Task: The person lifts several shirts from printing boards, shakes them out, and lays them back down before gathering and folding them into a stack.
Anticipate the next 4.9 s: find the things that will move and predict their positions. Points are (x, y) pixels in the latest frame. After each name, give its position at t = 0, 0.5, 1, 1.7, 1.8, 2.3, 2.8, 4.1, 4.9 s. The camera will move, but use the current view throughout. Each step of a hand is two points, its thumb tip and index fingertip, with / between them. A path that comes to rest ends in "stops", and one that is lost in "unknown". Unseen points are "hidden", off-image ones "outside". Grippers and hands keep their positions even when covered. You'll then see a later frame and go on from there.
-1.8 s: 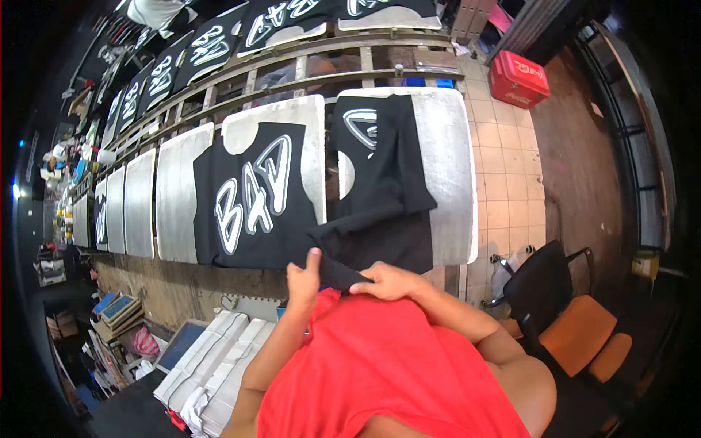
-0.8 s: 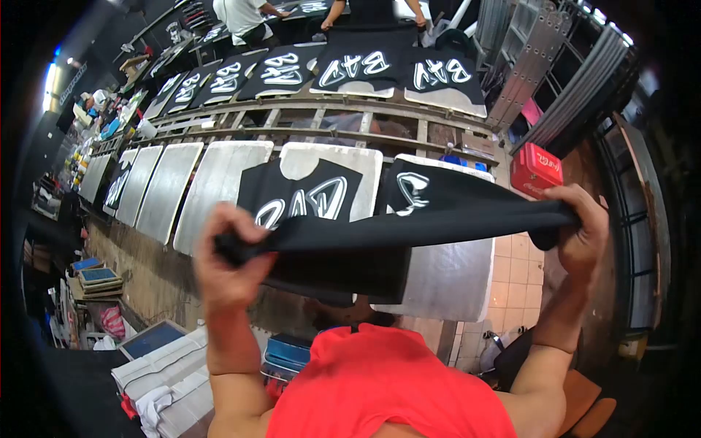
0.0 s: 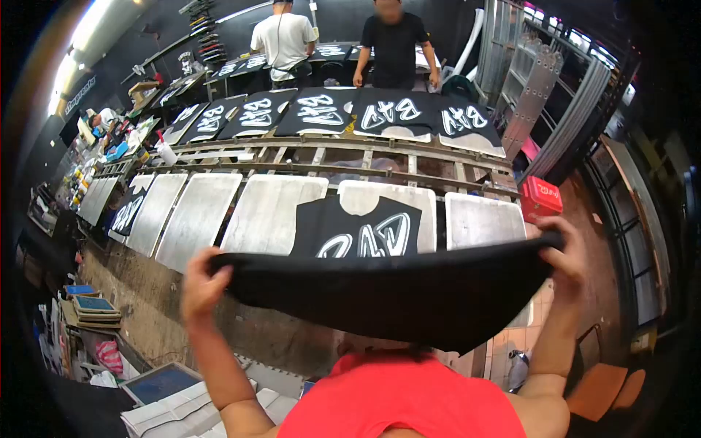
black BAD-print shirt: (389, 290) (350, 314) (318, 191) (330, 307) (332, 301) (355, 275) (360, 274) (274, 340) (184, 343)
left hand: (229, 264)/(227, 257) (166, 275)/(175, 271) (106, 220)/(116, 210) (160, 331)/(180, 325) (170, 303)/(184, 301) (296, 221)/(297, 217) (316, 218)/(315, 213) (212, 309)/(220, 309) (94, 308)/(98, 302)
right hand: (546, 254)/(541, 223) (559, 283)/(558, 275) (611, 218)/(605, 202) (524, 351)/(507, 328) (526, 314)/(511, 293) (429, 228)/(429, 226) (420, 234)/(421, 226) (308, 349)/(310, 349) (275, 300)/(266, 270)

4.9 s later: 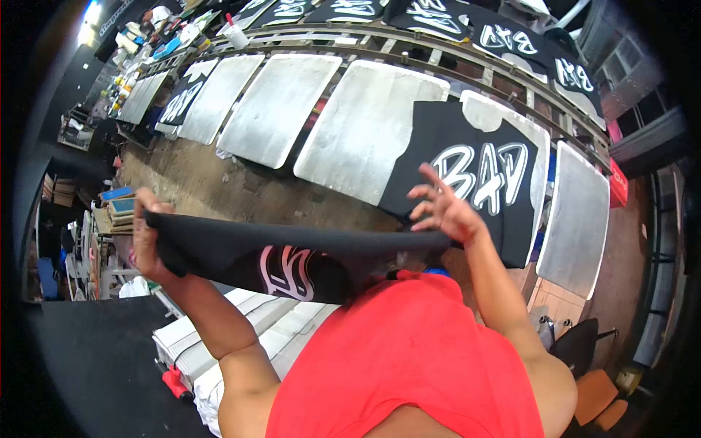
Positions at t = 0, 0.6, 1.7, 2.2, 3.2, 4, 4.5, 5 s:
black BAD-print shirt: (294, 261) (408, 250) (440, 226) (483, 171) (472, 174) (470, 176) (476, 172) (476, 170)
black BAD-print shirt: (471, 175) (471, 175) (471, 175) (471, 175) hidden hidden (483, 162) (484, 161)
left hand: (140, 225)/(147, 210) (422, 229)/(414, 224) (339, 175)/(352, 171) (394, 71)/(390, 79) (439, 99)/(437, 94) (445, 100)/(443, 95) (454, 104)/(453, 97) (438, 100)/(445, 104)
right hand: (445, 210)/(420, 168) (407, 262)/(424, 209) (546, 266)/(545, 259) (604, 192)/(600, 195) (530, 138)/(531, 135) (516, 128)/(517, 128) (527, 128)/(527, 125) (532, 139)/(535, 128)

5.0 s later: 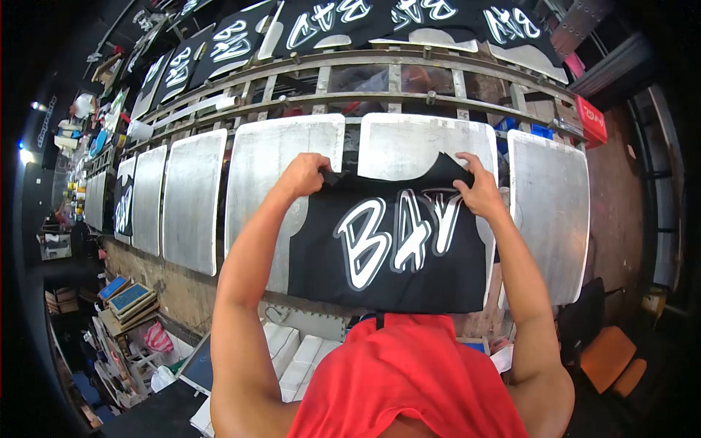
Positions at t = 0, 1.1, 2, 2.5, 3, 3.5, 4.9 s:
black BAD-print shirt: (389, 241) (351, 324) (567, 354) (615, 326) (648, 279) (667, 234) (587, 49)
black BAD-print shirt: (389, 241) (338, 393) (569, 356) (616, 327) (652, 281) (671, 238) (588, 49)

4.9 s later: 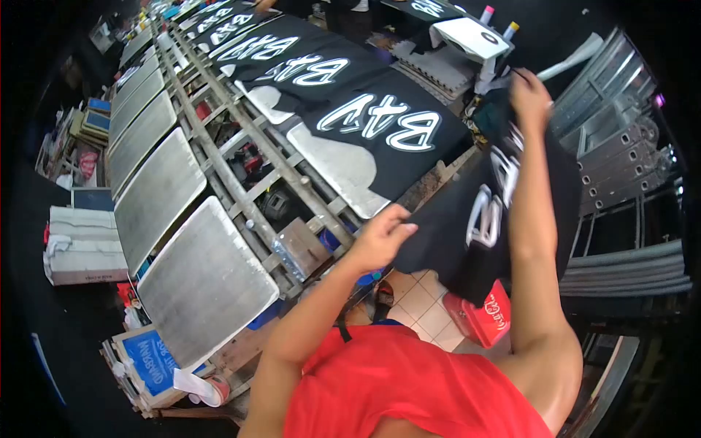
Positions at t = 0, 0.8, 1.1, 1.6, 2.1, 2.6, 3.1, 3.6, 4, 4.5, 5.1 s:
black BAD-print shirt: (487, 208) (391, 138) (391, 138) (391, 138) (391, 138) (391, 138) (391, 138) (391, 138) (391, 138) (391, 138) hidden
black BAD-print shirt: (487, 208) (391, 138) (391, 138) (391, 138) (391, 138) (391, 138) (391, 138) (391, 138) (391, 138) (391, 138) hidden
left hand: (410, 225)/(410, 221) (332, 321)/(330, 320) (269, 350)/(262, 342) (224, 410)/(225, 408) (193, 397)/(197, 395) (162, 395)/(166, 395) (144, 336)/(146, 334) (120, 290)/(122, 287) (104, 259)/(106, 259) (90, 199)/(93, 200) (95, 194)/(96, 198)
right hand: (516, 73)/(516, 71) (379, 273)/(376, 265) (338, 330)/(335, 327) (217, 318)/(220, 302) (217, 310)/(223, 296) (217, 319)/(228, 311) (218, 298)/(229, 296) (131, 181)/(137, 179) (129, 178)/(135, 177) (128, 122)/(131, 121) (107, 101)/(110, 98)

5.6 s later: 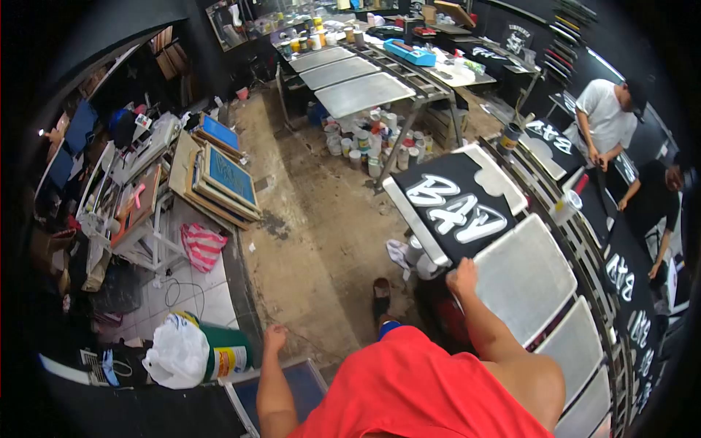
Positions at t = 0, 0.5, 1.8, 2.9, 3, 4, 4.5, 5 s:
black BAD-print shirt: (455, 208) (451, 205) (376, 69) (441, 90) (449, 88) (511, 70) (511, 61) (489, 51)
left hand: (283, 328)/(282, 325) (304, 301)/(306, 306) (344, 83)/(356, 77) (426, 65)/(432, 64) (436, 61)/(442, 60) (491, 48)/(492, 46) (495, 41)/(495, 39) (477, 35)/(475, 34)
right hand: (452, 270)/(461, 260) (451, 265)/(464, 256) (375, 21)/(374, 18) (462, 93)/(463, 92) (470, 94)/(470, 93) (546, 72)/(547, 75) (546, 60)/(545, 61) (516, 40)/(516, 40)

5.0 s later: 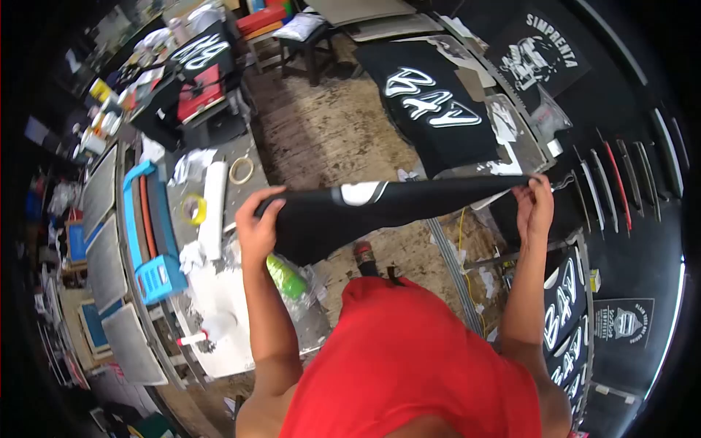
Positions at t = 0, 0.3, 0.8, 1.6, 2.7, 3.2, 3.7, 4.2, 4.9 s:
black BAD-print shirt: (367, 210) (466, 120) (464, 143) hidden hidden hidden hidden hidden hidden
left hand: (279, 197)/(279, 186) (390, 71)/(397, 64) (348, 99)/(349, 97) (221, 51)/(210, 49) (199, 54)/(194, 60) (198, 54)/(194, 59) (220, 44)/(210, 48) (219, 38)/(212, 38) (187, 41)/(183, 46)
right hand: (534, 179)/(531, 172) (587, 160)/(579, 158) (507, 132)/(509, 141) (277, 33)/(274, 35) (198, 29)/(197, 32) (193, 31)/(193, 32) (216, 28)/(217, 29) (216, 22)/(218, 25) (214, 22)/(214, 27)

